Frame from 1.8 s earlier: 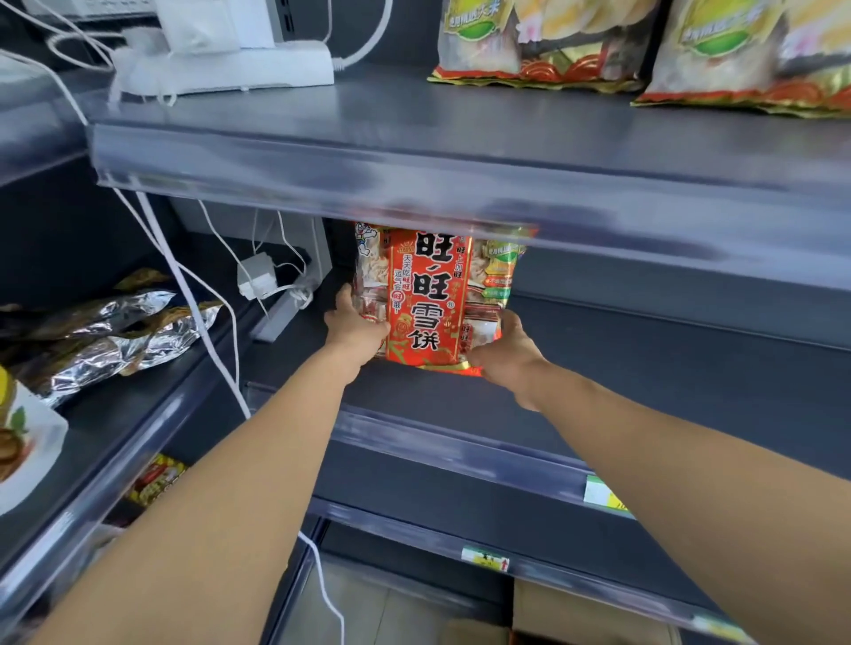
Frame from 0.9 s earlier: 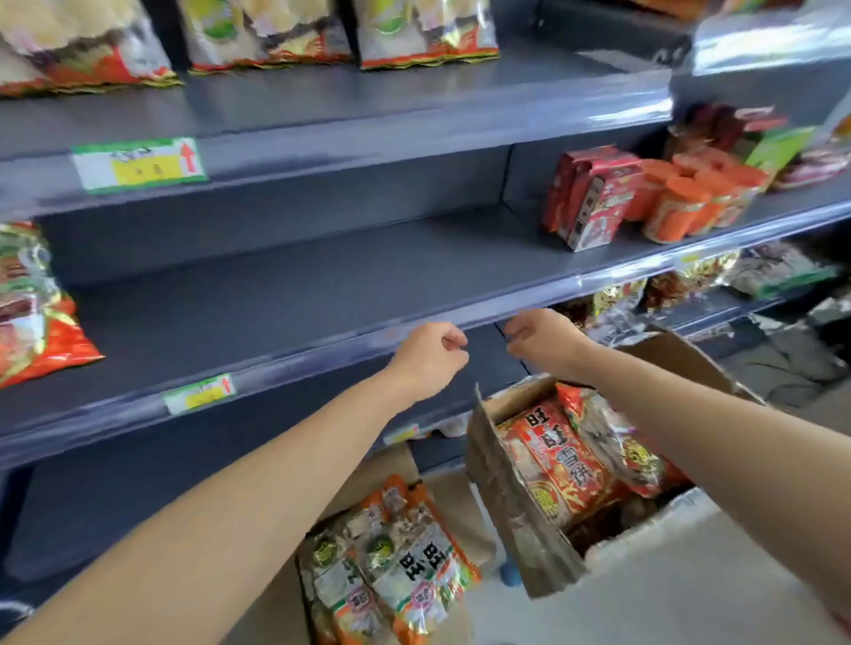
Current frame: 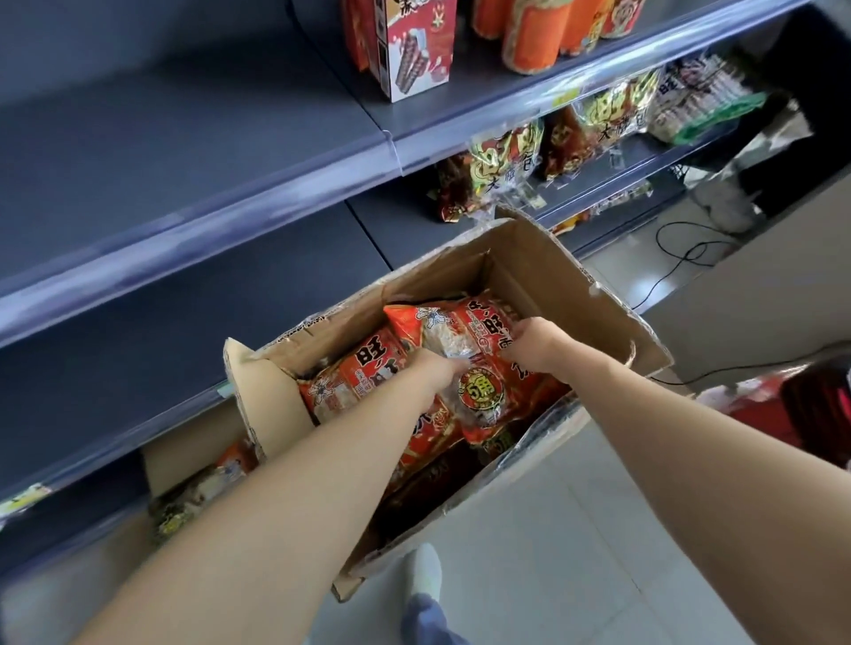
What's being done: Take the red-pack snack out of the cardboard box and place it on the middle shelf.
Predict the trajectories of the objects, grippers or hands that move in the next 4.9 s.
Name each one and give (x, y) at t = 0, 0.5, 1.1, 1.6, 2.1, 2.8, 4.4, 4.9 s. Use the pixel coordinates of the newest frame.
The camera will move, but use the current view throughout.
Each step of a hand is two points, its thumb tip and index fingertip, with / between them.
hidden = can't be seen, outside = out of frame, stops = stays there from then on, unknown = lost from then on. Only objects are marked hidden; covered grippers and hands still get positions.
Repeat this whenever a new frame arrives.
red rice cracker pack: (476, 359) (480, 362) (351, 299) outside outside outside hidden hidden
red rice cracker pack: (368, 382) (368, 382) (368, 382) (368, 382) (368, 382) (368, 382) (368, 382) (403, 397)
left hand: (477, 361)/(433, 361) (439, 345)/(434, 344) (230, 306)/(194, 318) outside outside outside unknown
right hand: (509, 345)/(513, 349) (517, 348)/(519, 348) (353, 302)/(413, 295) outside outside outside (436, 356)/(440, 351) (422, 369)/(441, 364)

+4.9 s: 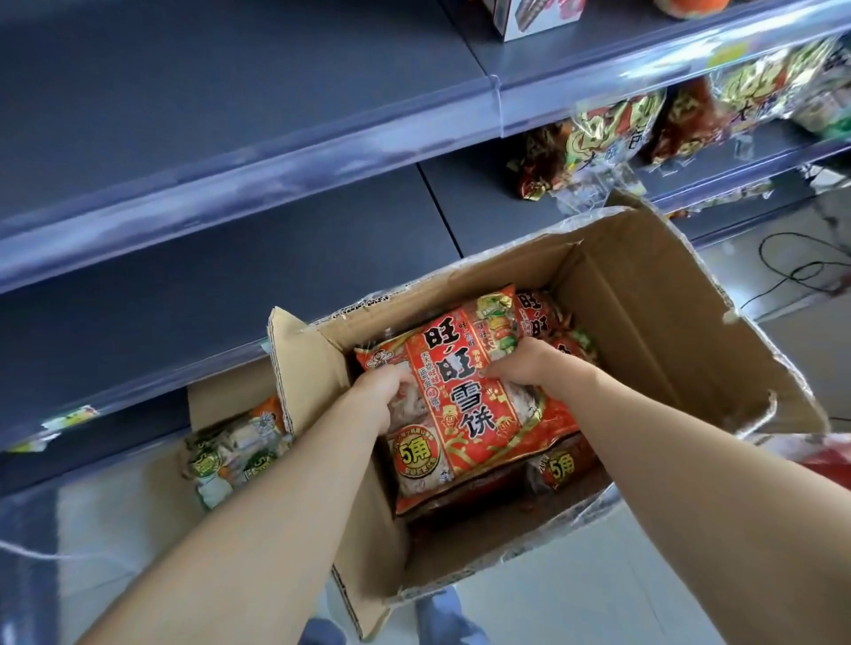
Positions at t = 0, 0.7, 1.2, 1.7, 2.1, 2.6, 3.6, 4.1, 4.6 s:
red rice cracker pack: (459, 399) (529, 399) (166, 140) outside outside outside outside stops
left hand: (423, 381)/(415, 387) (464, 389)/(460, 385) (24, 192)/outside outside outside outside outside (210, 276)/(247, 259) (518, 386)/(516, 381)
right hand: (483, 369)/(503, 365) (579, 355)/(581, 337) (286, 112)/(319, 112) outside outside outside outside (368, 264)/(347, 266) (620, 352)/(621, 360)

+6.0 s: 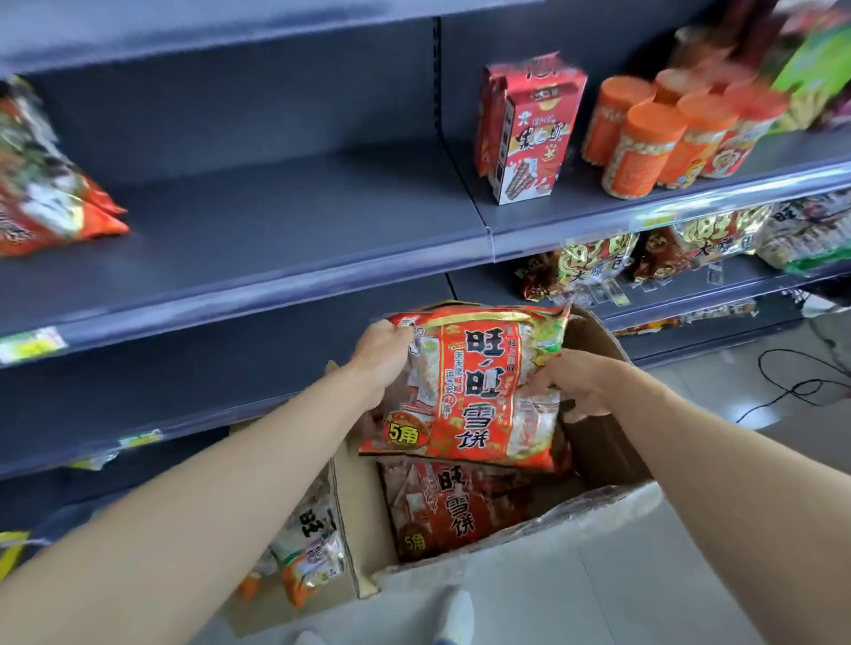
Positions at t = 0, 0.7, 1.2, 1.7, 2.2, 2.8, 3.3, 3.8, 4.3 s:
red rice cracker pack: (472, 386) (245, 193) (177, 176) (187, 161) (181, 152) stops
red rice cracker pack: (507, 408) (507, 408) (507, 408) (507, 408) (507, 408) (507, 408) (507, 408) (507, 408) (511, 429)
left hand: (412, 326)/(419, 342) (167, 191)/(128, 154) (115, 203)/(104, 175) (121, 172)/(108, 153) (119, 156)/(108, 136) (140, 180)/(143, 159) (362, 320)/(378, 310) (482, 421)/(484, 418) (512, 412)/(472, 411)
right hand: (521, 398)/(514, 377) (277, 190)/(306, 167) (204, 172)/(227, 152) (207, 149)/(237, 127) (211, 138)/(226, 113) (229, 180)/(218, 174) (401, 307)/(385, 307) (537, 414)/(540, 413) (551, 438)/(551, 430)

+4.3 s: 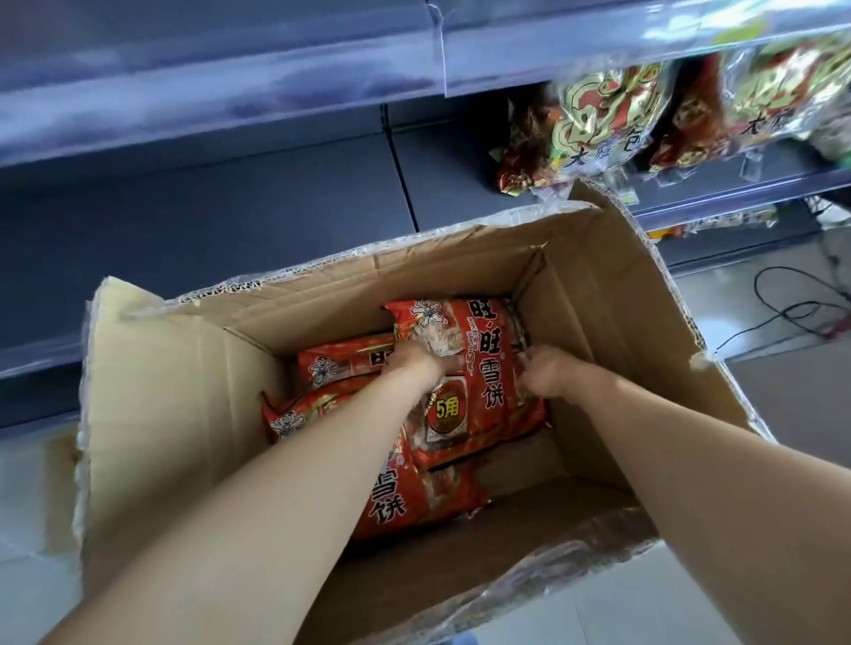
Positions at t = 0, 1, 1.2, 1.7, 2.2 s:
red rice cracker pack: (468, 372) (436, 361) (373, 310) outside outside
left hand: (469, 355)/(413, 351) (315, 343)/(296, 345) (106, 243)/(31, 242) unknown
right hand: (521, 394)/(522, 380) (527, 440)/(546, 428) (487, 402)/(483, 344) unknown

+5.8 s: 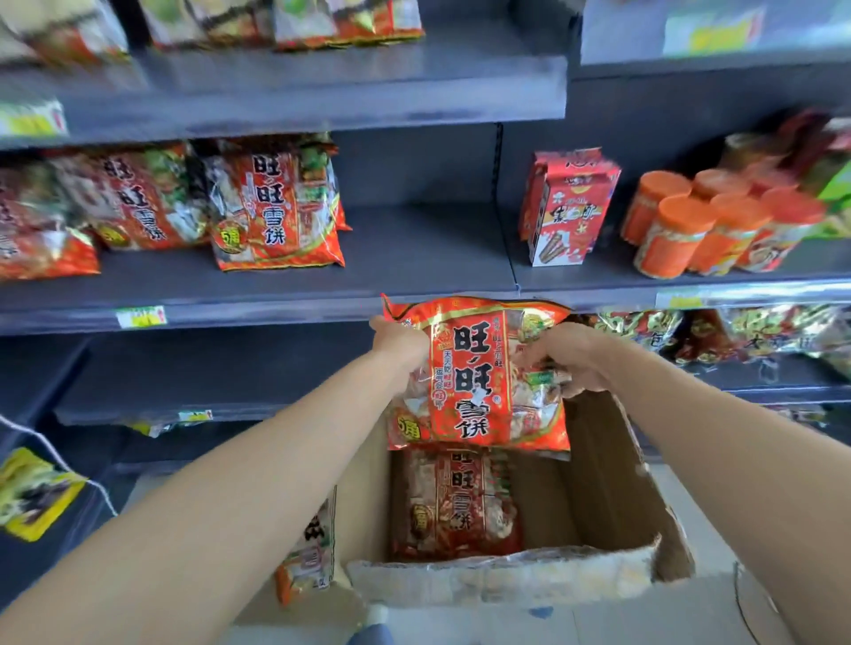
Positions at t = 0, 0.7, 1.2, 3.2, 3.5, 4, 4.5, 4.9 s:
red rice cracker pack: (476, 375) (399, 212) (404, 207) hidden hidden hidden (405, 182) (405, 182)
red rice cracker pack: (456, 503) (456, 503) (456, 503) (456, 503) (460, 504) (467, 499) (482, 461) (469, 336)
left hand: (417, 340)/(393, 322) (348, 229)/(325, 179) (365, 213)/(349, 186) (436, 472)/(429, 471) (441, 479)/(413, 475) (447, 470)/(432, 470) (455, 443)/(431, 427) (423, 327)/(411, 309)
right hand: (513, 364)/(518, 361) (421, 199)/(467, 180) (406, 212)/(447, 183) (491, 471)/(500, 476) (482, 488)/(489, 487) (485, 479)/(489, 479) (510, 461)/(519, 458) (506, 336)/(512, 325)

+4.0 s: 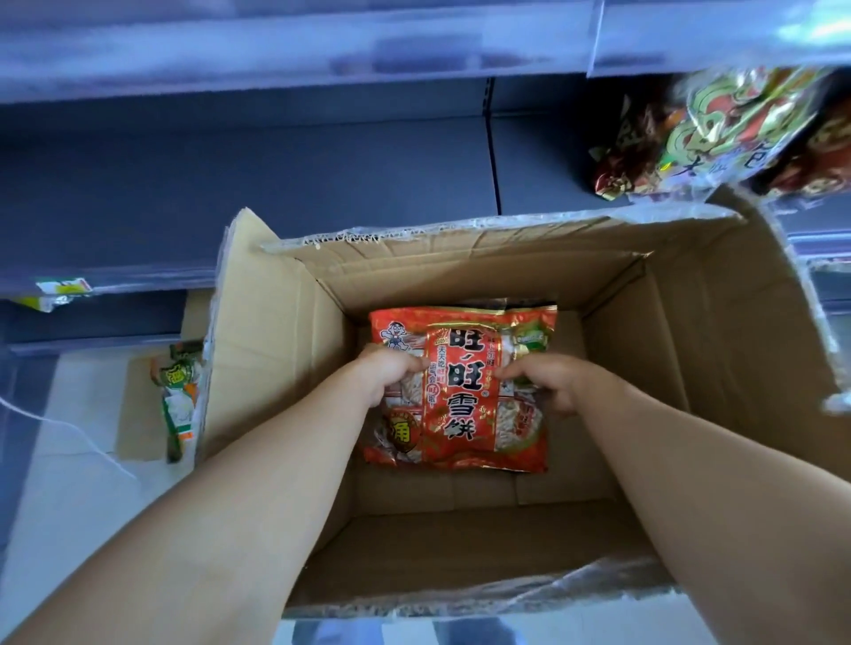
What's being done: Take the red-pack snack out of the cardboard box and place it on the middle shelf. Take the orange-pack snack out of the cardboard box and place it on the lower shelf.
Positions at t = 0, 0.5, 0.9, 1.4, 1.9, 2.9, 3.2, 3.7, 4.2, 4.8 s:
red rice cracker pack: (460, 388) (490, 358) (492, 107) outside outside outside outside outside hidden hidden
left hand: (433, 365)/(411, 361) (452, 348)/(405, 313) (351, 7)/outside outside outside outside outside outside (21, 367)/(48, 358) (219, 393)/(215, 365)
right hand: (492, 379)/(497, 378) (562, 383)/(568, 368) (663, 32)/(663, 14) outside outside outside outside outside (136, 360)/(162, 353) (283, 407)/(311, 393)

